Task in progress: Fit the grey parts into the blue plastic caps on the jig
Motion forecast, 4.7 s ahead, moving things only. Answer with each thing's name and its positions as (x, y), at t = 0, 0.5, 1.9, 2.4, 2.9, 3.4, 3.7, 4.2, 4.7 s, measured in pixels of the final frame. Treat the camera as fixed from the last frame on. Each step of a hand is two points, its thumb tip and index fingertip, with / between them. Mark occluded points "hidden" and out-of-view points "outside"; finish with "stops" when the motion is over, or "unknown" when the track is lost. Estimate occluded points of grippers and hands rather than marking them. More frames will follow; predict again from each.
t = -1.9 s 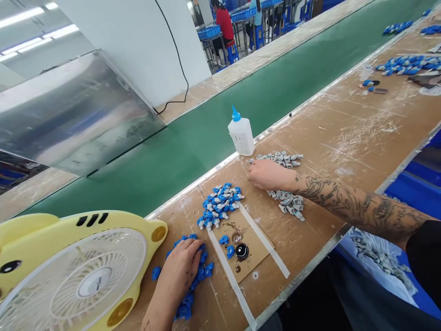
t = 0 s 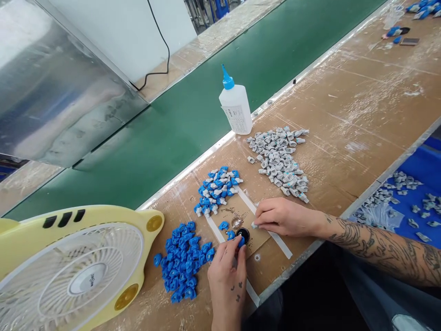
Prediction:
blue plastic cap: (241, 241) (232, 244) hidden hidden hidden hidden hidden hidden hidden
small grey part: (254, 224) (245, 234) hidden hidden hidden hidden hidden hidden hidden
blue plastic cap: hidden hidden hidden hidden (225, 256) (226, 253) (232, 241) (237, 239) (238, 239)
small grey part: (251, 160) (251, 160) (251, 160) (242, 164) (254, 226) stops
left hand: (243, 246)/(244, 237) (234, 246)/(227, 240) (205, 245)/(212, 238) (206, 247)/(215, 242) (222, 258)/(220, 249) (226, 255)/(224, 247) (231, 247)/(234, 237) (236, 244)/(240, 234) (235, 243)/(240, 234)
right hand: (257, 225)/(254, 229) (247, 235)/(244, 237) (268, 172)/(266, 173) (243, 168)/(242, 169) (256, 226)/(252, 227) stops

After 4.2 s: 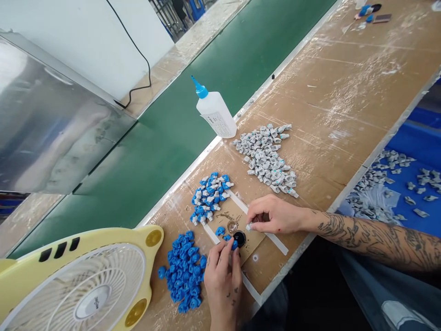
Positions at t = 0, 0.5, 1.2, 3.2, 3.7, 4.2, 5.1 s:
blue plastic cap: (234, 244) (235, 243) (227, 254) hidden hidden hidden hidden
small grey part: (249, 227) (249, 227) (228, 253) hidden hidden hidden hidden
blue plastic cap: hidden hidden hidden hidden (215, 260) (238, 248) (233, 249)
small grey part: hidden hidden hidden hidden hidden (250, 224) (243, 232)
left hand: (232, 248)/(236, 238) (232, 248)/(236, 238) (231, 255)/(227, 245) unknown
right hand: (250, 228)/(247, 228) (249, 228)/(246, 228) (232, 252)/(232, 255) (270, 187)/(273, 190) (273, 196)/(273, 206) (251, 225)/(245, 228) (245, 234)/(243, 237)

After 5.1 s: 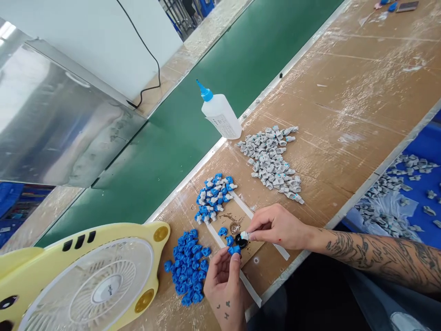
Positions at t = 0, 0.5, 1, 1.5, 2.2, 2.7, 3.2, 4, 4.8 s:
white glue bottle with blue nozzle: (222, 116) (222, 116) (222, 116) (222, 116) (223, 120) (216, 157) (276, 218) (273, 218) (228, 152)
blue plastic cap: (234, 250) (228, 254) (217, 259) (215, 193) hidden hidden hidden hidden hidden
small grey part: (245, 235) (232, 254) (221, 258) (220, 194) hidden hidden hidden hidden hidden
blue plastic cap: hidden hidden hidden (224, 267) (228, 272) (219, 277) (209, 283) (212, 282) (208, 283)
left hand: (234, 251)/(227, 250) (229, 258)/(226, 254) (218, 264)/(218, 257) (214, 269)/(212, 257) (225, 272)/(230, 263) (217, 283)/(227, 268) (210, 282)/(216, 269) (214, 282)/(217, 268) (208, 286)/(213, 268)
right hand: (246, 237)/(244, 239) (231, 257)/(233, 259) (219, 262)/(224, 267) (216, 198)/(217, 199) (214, 128)/(218, 98) (195, 164)/(203, 149) (273, 238)/(260, 227) (266, 242)/(254, 222) (222, 167)/(213, 154)

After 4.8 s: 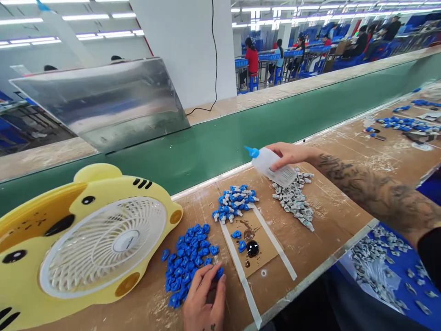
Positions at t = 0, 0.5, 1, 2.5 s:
white glue bottle with blue nozzle: (273, 166) (256, 149) stops
blue plastic cap: (219, 273) (227, 265) (235, 258) (251, 241)
right hand: (271, 172)/(261, 163) (253, 152)/(253, 141) (271, 170)/(266, 169) (266, 234)/(261, 236)

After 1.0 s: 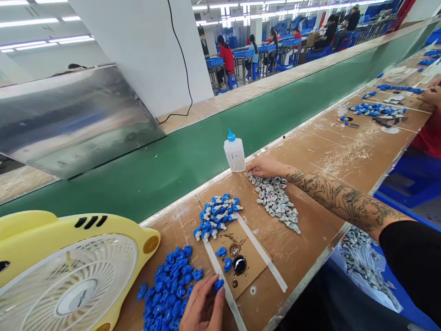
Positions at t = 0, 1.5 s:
blue plastic cap: (218, 285) (233, 264)
left hand: (218, 287)/(218, 279) (236, 264)/(229, 263)
right hand: (253, 174)/(248, 173) (249, 252)/(245, 254)

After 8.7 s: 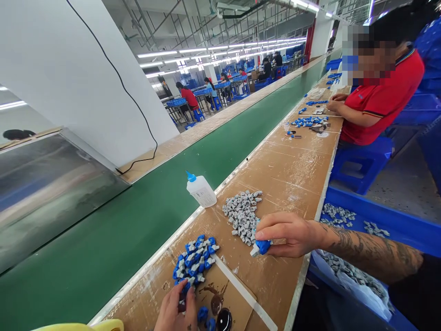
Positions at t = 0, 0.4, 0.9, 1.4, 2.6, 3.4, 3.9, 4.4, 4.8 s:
blue cap with grey insert: (260, 246) (255, 258) (244, 282) (243, 286) (246, 304) (244, 330) outside outside outside
right hand: (263, 255)/(252, 241) (260, 271)/(244, 246) (249, 295)/(237, 274) (240, 272)/(237, 285) outside/(250, 313) outside/(251, 327) outside outside outside/(247, 330)

